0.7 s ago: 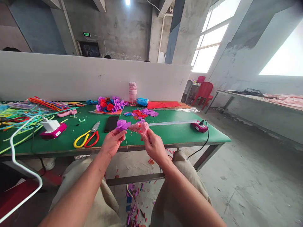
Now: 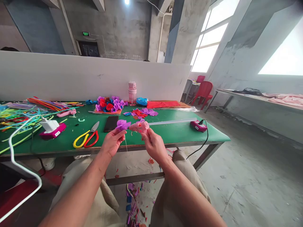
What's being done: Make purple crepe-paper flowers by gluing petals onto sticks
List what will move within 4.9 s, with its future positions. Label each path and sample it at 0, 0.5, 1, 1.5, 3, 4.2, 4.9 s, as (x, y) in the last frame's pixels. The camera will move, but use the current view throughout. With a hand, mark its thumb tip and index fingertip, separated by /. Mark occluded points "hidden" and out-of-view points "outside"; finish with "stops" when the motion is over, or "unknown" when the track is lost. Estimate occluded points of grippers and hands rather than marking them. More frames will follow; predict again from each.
pink hot glue gun: (140, 127) (141, 127) (137, 130) (135, 131) (136, 129) (154, 125) (163, 126)
right hand: (143, 134)/(145, 139) (145, 133)/(145, 139) (142, 136)/(141, 141) (140, 137)/(141, 142) (141, 137)/(142, 142) (157, 126)/(154, 128) (164, 126)/(165, 128)

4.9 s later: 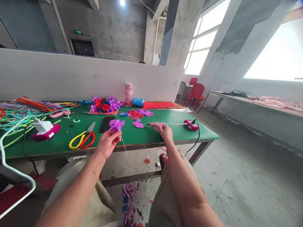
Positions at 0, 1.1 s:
purple crepe-paper flower on a stick: (116, 125) (125, 127)
left hand: (121, 132)/(120, 131) (130, 134)/(126, 132)
right hand: (159, 126)/(161, 128) (130, 138)/(125, 133)

